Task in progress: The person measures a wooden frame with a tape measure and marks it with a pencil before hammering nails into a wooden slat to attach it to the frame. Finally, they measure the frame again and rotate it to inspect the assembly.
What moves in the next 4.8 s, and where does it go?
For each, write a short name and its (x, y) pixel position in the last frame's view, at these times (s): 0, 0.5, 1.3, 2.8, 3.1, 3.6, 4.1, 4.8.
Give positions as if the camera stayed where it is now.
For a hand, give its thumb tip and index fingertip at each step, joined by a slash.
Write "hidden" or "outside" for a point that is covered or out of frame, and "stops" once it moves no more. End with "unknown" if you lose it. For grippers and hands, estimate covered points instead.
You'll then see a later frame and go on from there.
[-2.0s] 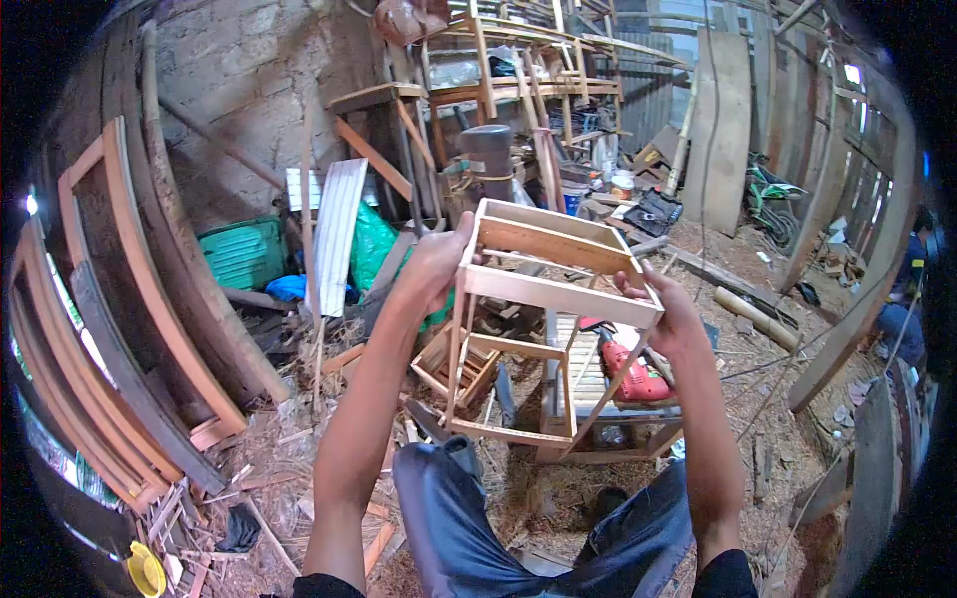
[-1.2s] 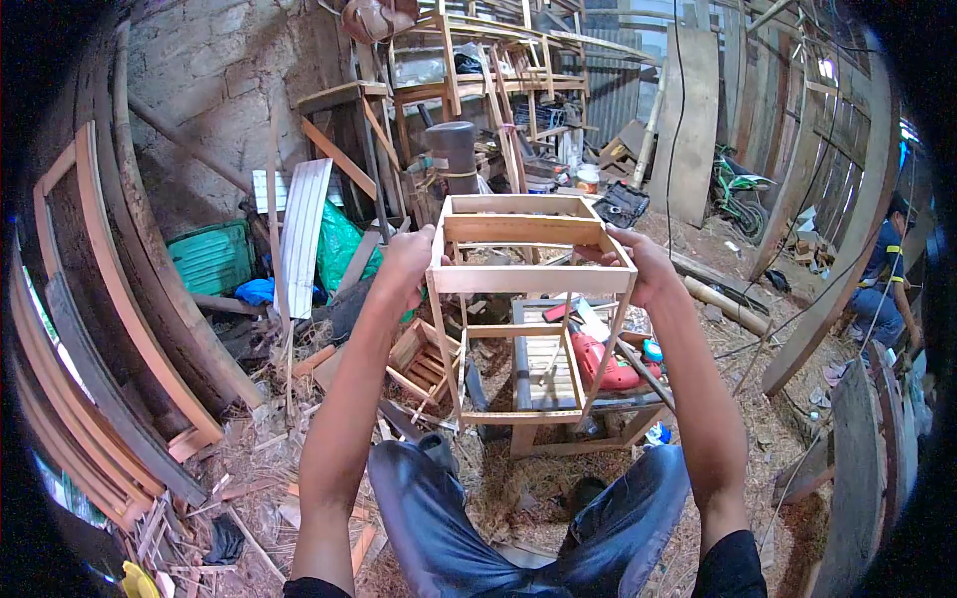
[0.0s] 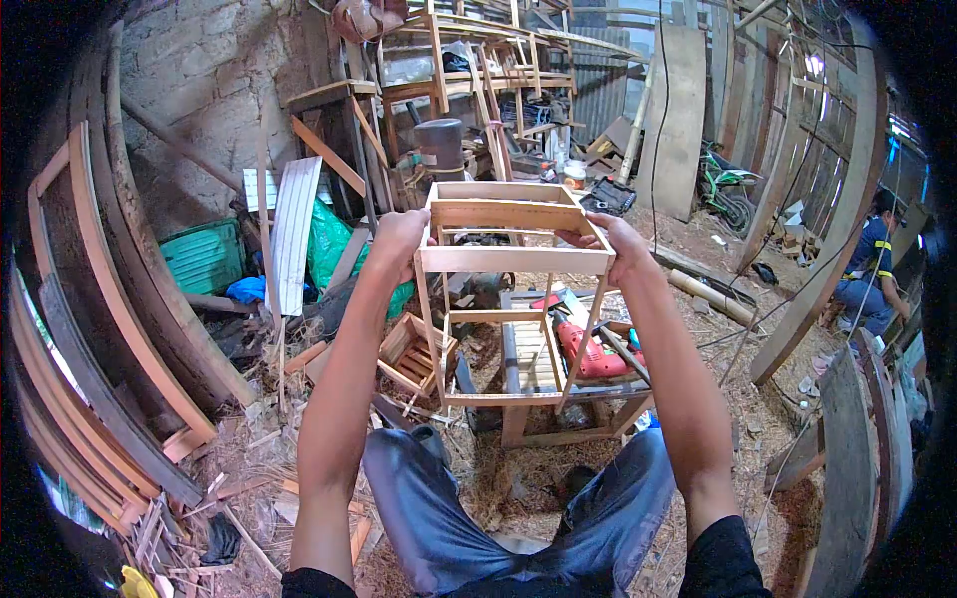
light wooden frame: (510, 289) (515, 291) (512, 288) (514, 194) (519, 192) (521, 190) (517, 201) (492, 198)
brown wooden slat: (508, 215) (512, 217) (510, 217) (514, 193) (521, 191) (525, 192) (520, 204) (495, 199)
left hand: (428, 205)/(431, 221) (431, 211)/(432, 226) (430, 210)/(435, 225) (445, 237)/(429, 193) (453, 232)/(434, 189) (457, 226)/(436, 188) (435, 203)/(445, 194) (405, 210)/(425, 226)
right hand: (587, 210)/(565, 221) (590, 212)/(572, 226) (590, 211)/(569, 223) (601, 189)/(582, 189) (608, 190)/(591, 186) (610, 193)/(595, 188) (603, 209)/(589, 199) (578, 188)/(567, 183)

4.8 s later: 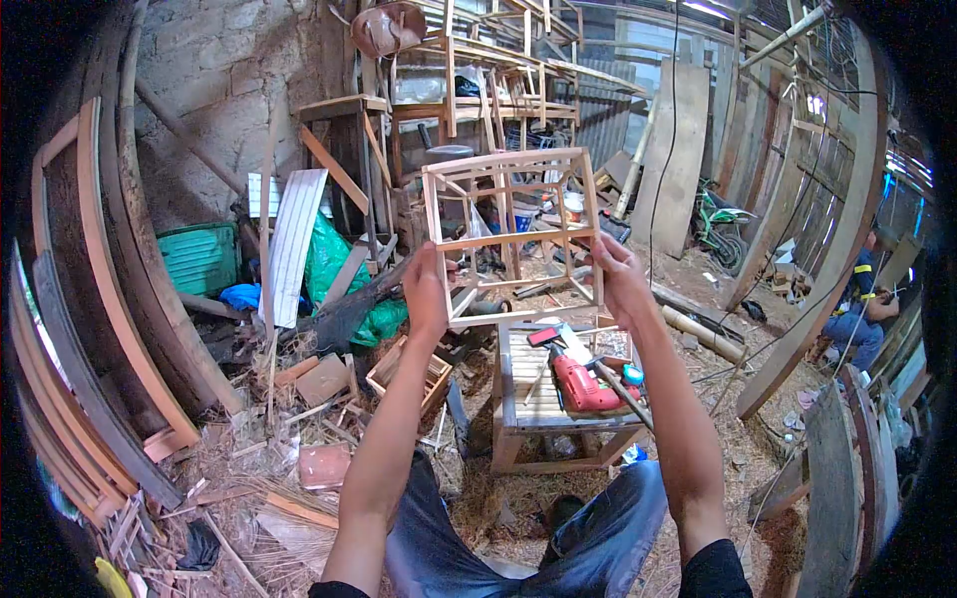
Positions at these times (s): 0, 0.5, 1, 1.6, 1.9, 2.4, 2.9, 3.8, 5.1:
light wooden frame: (513, 236) (533, 247) (539, 271) (556, 330) (563, 236) (554, 271) (582, 224) (525, 331) (519, 315)
brown wooden slat: (516, 238) (525, 254) (546, 228) (565, 216) (557, 201) (553, 180) (543, 278) (532, 375) (526, 367)
left hand: (426, 241)/(444, 258) (432, 250)/(426, 239) (460, 211)/(474, 229) (469, 195)/(483, 210) (462, 195)/(478, 211) (452, 167)/(465, 183) (530, 246)/(536, 209) (528, 325)/(524, 331) (521, 348)/(523, 334)
right hand: (595, 233)/(583, 226) (590, 245)/(586, 230) (627, 241)/(605, 248) (660, 224)/(645, 239) (656, 223)/(639, 216) (657, 186)/(636, 190) (586, 263)/(572, 230) (555, 346)/(546, 344) (524, 370)/(521, 363)

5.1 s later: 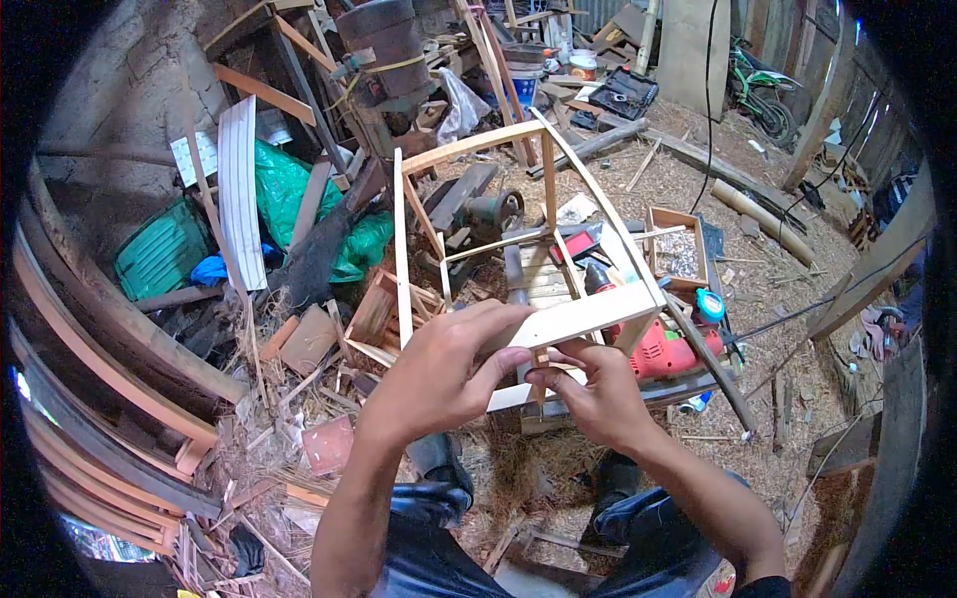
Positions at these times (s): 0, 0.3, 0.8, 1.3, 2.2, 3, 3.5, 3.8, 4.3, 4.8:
light wooden frame: (516, 262) (518, 265) (530, 289) (534, 282) (514, 286) (511, 285) (515, 289) (521, 292) (510, 295) (510, 295)
brown wooden slat: (540, 377) (538, 379) (545, 392) (551, 388) (540, 385) (534, 380) (537, 385) (538, 393) (531, 407) (534, 400)
hammer: (703, 356) (703, 356) (703, 356) (703, 356) (703, 356) hidden hidden (675, 314) (721, 263) (642, 291)
left hand: (523, 353)/(525, 313) (521, 351)/(521, 312) (543, 345)/(538, 312) (552, 339)/(544, 302) (546, 336)/(536, 299) (545, 336)/(536, 298) (542, 336)/(535, 300) (543, 335)/(525, 307) (561, 339)/(537, 322) (554, 324)/(532, 310)
right hand: (538, 372)/(533, 351) (571, 383)/(570, 350) (678, 270)/(680, 258) (678, 262)/(684, 253) (651, 253)/(648, 230) (567, 311)/(558, 293) (640, 273)/(628, 248) (677, 315)/(680, 304) (730, 283)/(736, 277) (681, 353)/(675, 321)

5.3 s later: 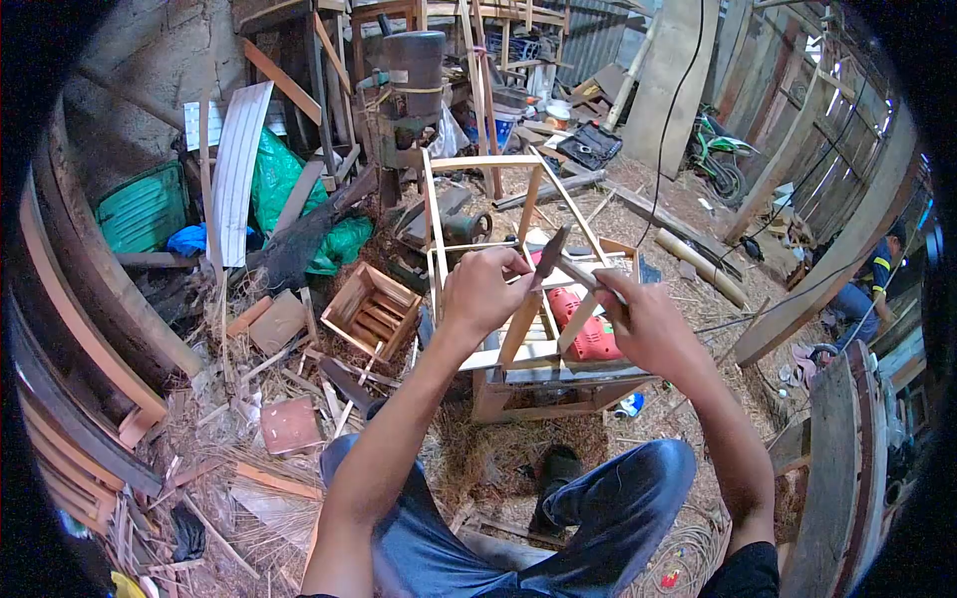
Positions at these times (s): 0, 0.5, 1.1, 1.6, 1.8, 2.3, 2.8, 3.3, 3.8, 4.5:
hammer: (580, 275) (580, 276) (582, 267) (571, 272) (578, 244) (575, 268) (579, 253) (581, 256) (573, 282) (573, 270)
left hand: (536, 273)/(522, 269) (539, 274)/(521, 271) (534, 276)/(517, 271) (520, 282)/(520, 264) stops
right hand: (605, 295)/(600, 279) (606, 298)/(600, 281) (607, 292)/(602, 270) (600, 293)/(591, 271) (603, 276)/(598, 253) (604, 293)/(594, 270) (609, 282)/(607, 266) (605, 292)/(598, 263) (603, 309)/(597, 284) (607, 305)/(591, 281)

